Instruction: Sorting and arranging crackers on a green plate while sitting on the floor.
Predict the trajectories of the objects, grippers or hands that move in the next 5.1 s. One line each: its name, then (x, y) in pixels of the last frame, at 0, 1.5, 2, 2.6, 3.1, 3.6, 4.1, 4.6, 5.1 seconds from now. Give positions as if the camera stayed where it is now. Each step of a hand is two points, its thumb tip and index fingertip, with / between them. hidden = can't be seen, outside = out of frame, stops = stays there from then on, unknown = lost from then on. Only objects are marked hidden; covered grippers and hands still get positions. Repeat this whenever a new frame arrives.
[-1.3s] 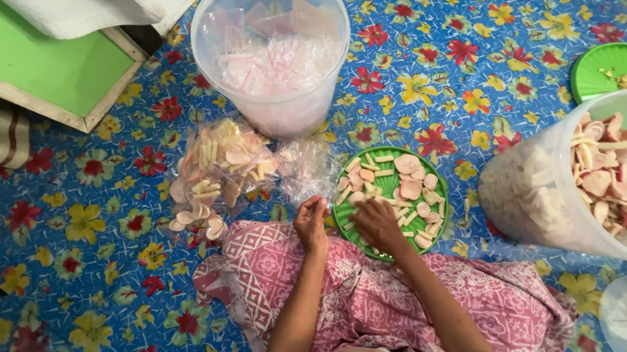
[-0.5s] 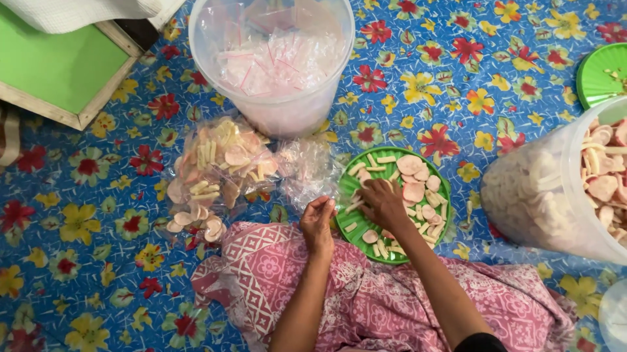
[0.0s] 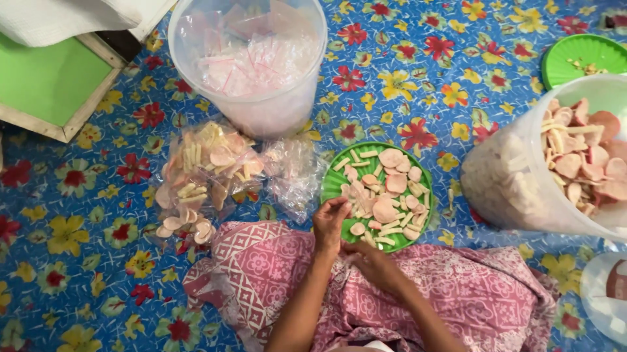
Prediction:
small clear plastic bag: (357, 198) (359, 200) (360, 201) (355, 200) (354, 200) (357, 200) (360, 200) (365, 203) (374, 206)
left hand: (349, 204)/(346, 200) (349, 204)/(346, 201) (348, 207)/(344, 203) (340, 204)/(336, 200) (341, 204)/(337, 200) (342, 204)/(338, 201) (347, 205)/(344, 202) (356, 204)/(353, 199) (365, 208)/(363, 202)
right hand: (347, 258)/(341, 250) (341, 278)/(339, 269) (343, 286)/(347, 287) (342, 283)/(348, 288) (334, 283)/(336, 284) (340, 287)/(341, 285) (342, 286)/(347, 288) (397, 214)/(391, 207) (391, 202)/(392, 196)

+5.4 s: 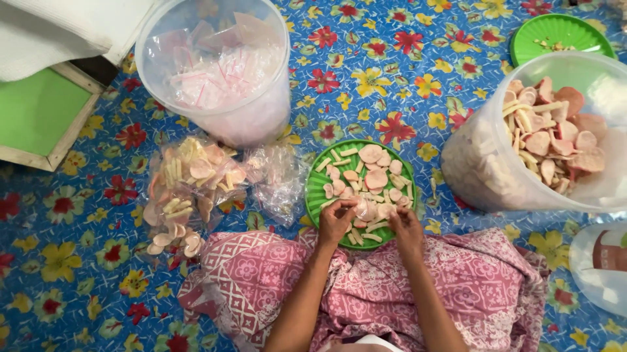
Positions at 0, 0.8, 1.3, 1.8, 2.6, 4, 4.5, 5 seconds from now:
small clear plastic bag: (368, 209) (371, 217) (372, 214) (369, 213) (354, 207) (339, 196) (343, 198) (356, 210)
left hand: (357, 210)/(357, 202) (361, 218)/(361, 211) (369, 223)/(367, 207) (372, 221)/(373, 206) (347, 209)/(345, 198) (331, 195)/(323, 189) (344, 201)/(336, 192) (354, 213)/(353, 201)
right hand: (392, 214)/(394, 211) (388, 219)/(390, 215) (380, 222)/(386, 214) (379, 218)/(381, 214) (396, 216)/(399, 211) (360, 212)/(361, 194) (376, 209)/(383, 205) (389, 215)/(393, 210)

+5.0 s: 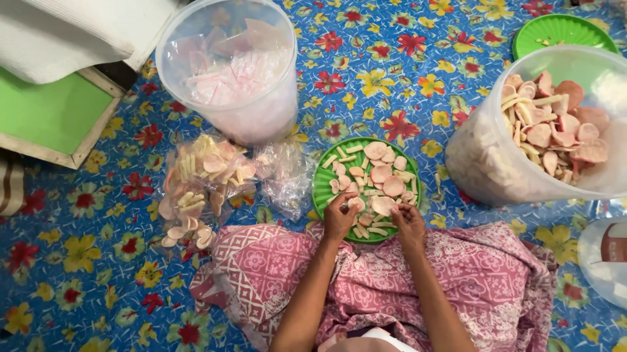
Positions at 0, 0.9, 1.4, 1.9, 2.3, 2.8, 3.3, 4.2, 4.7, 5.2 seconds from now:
small clear plastic bag: (361, 204) (363, 210) (370, 210) (368, 206) (370, 209) (369, 210) (370, 209) (369, 218) (367, 219) (268, 178)
large round pink cracker: (383, 205) (378, 206) (373, 210) (376, 206) (376, 207) (371, 210) (371, 209) hidden hidden (275, 181)
left hand: (358, 207)/(357, 195) (367, 211)/(353, 186) (370, 208)/(368, 200) (366, 208)/(357, 192) (358, 205)/(356, 204) (361, 209)/(356, 205) (356, 199)/(358, 201) (371, 209)/(370, 205) (367, 210)/(365, 210) (255, 179)/(256, 182)
right hand: (393, 209)/(397, 205) (388, 210)/(391, 205) (382, 210)/(385, 206) (389, 207)/(388, 203) (387, 210)/(388, 205) (381, 212)/(384, 205) (389, 206)/(390, 206) (374, 214)/(372, 211) (370, 218)/(373, 223) (385, 207)/(381, 213)

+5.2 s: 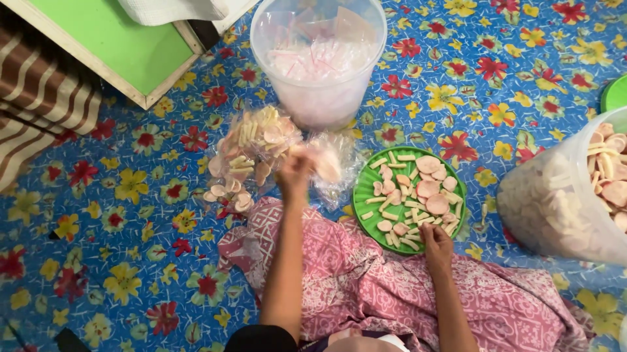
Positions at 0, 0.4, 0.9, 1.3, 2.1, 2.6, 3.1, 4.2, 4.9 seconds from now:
small clear plastic bag: (322, 162) (258, 127) stops
small clear plastic bag: hidden hidden (316, 169) (341, 168) (410, 225) stops
large round pink cracker: (328, 167) (255, 125) stops
left hand: (314, 159)/(313, 162) (299, 164)/(291, 159) (315, 181)/(305, 167) (337, 172)/(335, 171) (400, 215)/(396, 214) (410, 239)/(408, 234) (403, 223)/(403, 218) (412, 232)/(410, 226) (411, 222)/(407, 220)
right hand: (426, 222)/(420, 228) (424, 221)/(419, 226) (420, 224)/(416, 229) (424, 225)/(420, 226) (424, 228)/(427, 223) (414, 231)/(412, 228) (430, 232)/(432, 224) (410, 232)/(411, 231) (418, 226)/(421, 227)

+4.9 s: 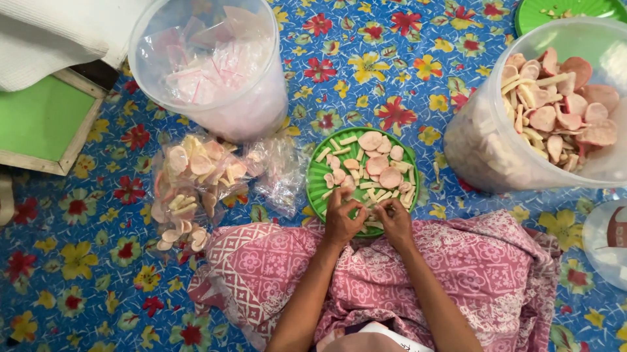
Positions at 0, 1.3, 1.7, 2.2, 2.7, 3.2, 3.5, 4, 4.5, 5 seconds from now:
small clear plastic bag: (368, 212) (370, 216) (367, 205) (350, 190) (338, 186) (349, 191) (367, 202) (369, 207) stops
round pink cracker: hidden hidden hidden hidden hidden (360, 182) (377, 202) (373, 207) (365, 210) (360, 208)
left hand: (364, 207)/(359, 207) (371, 218)/(366, 200) (360, 201)/(356, 197) (345, 193)/(341, 189) (328, 188)/(325, 185) (338, 190)/(332, 187) (354, 200)/(350, 195) (359, 204)/(357, 199) (367, 209)/(363, 199) (370, 208)/(366, 195)
right hand: (375, 206)/(378, 206) (375, 219)/(371, 211) (380, 206)/(377, 197) (386, 158)/(379, 149) (360, 173)/(356, 163) (358, 178)/(357, 173) (383, 202)/(386, 196) (379, 211)/(384, 203) (375, 210)/(376, 206) (377, 203)/(379, 201)

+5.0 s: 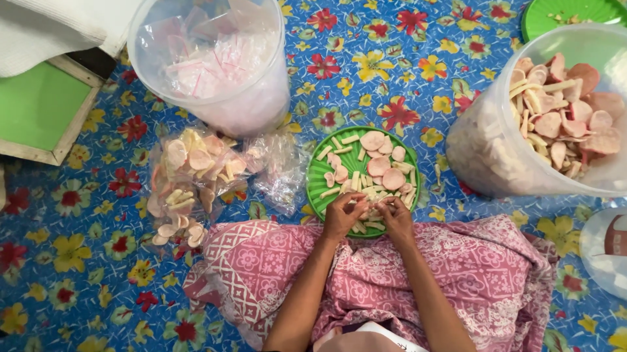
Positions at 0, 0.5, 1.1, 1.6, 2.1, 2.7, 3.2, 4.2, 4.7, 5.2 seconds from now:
small clear plastic bag: (368, 207) (348, 192) (352, 201) (366, 204) (367, 204) (367, 205) (370, 206) (365, 210) (355, 196) (368, 203)
round pink cracker: (361, 207) (343, 193) (346, 201) (354, 205) (359, 206) hidden hidden hidden hidden hidden
bunch of pale stick crackers: hidden (367, 214) (378, 205) (372, 201) (372, 201) (370, 202) (373, 205) (369, 211) (357, 195) (369, 204)
left hand: (372, 207)/(368, 195) (344, 191)/(342, 183) (348, 197)/(345, 188) (354, 202)/(354, 191) (365, 210)/(361, 185) (365, 205)/(364, 186) (367, 208)/(363, 185) (358, 204)/(352, 185) (350, 193)/(345, 177) (360, 198)/(361, 190)
right hand: (378, 203)/(380, 201) (361, 223)/(364, 218) (384, 206)/(385, 201) (385, 207)/(382, 201) (382, 203)/(383, 197) (373, 203)/(380, 194) (380, 201)/(384, 199) (378, 207)/(385, 197) (352, 229)/(354, 224) (378, 198)/(380, 192)

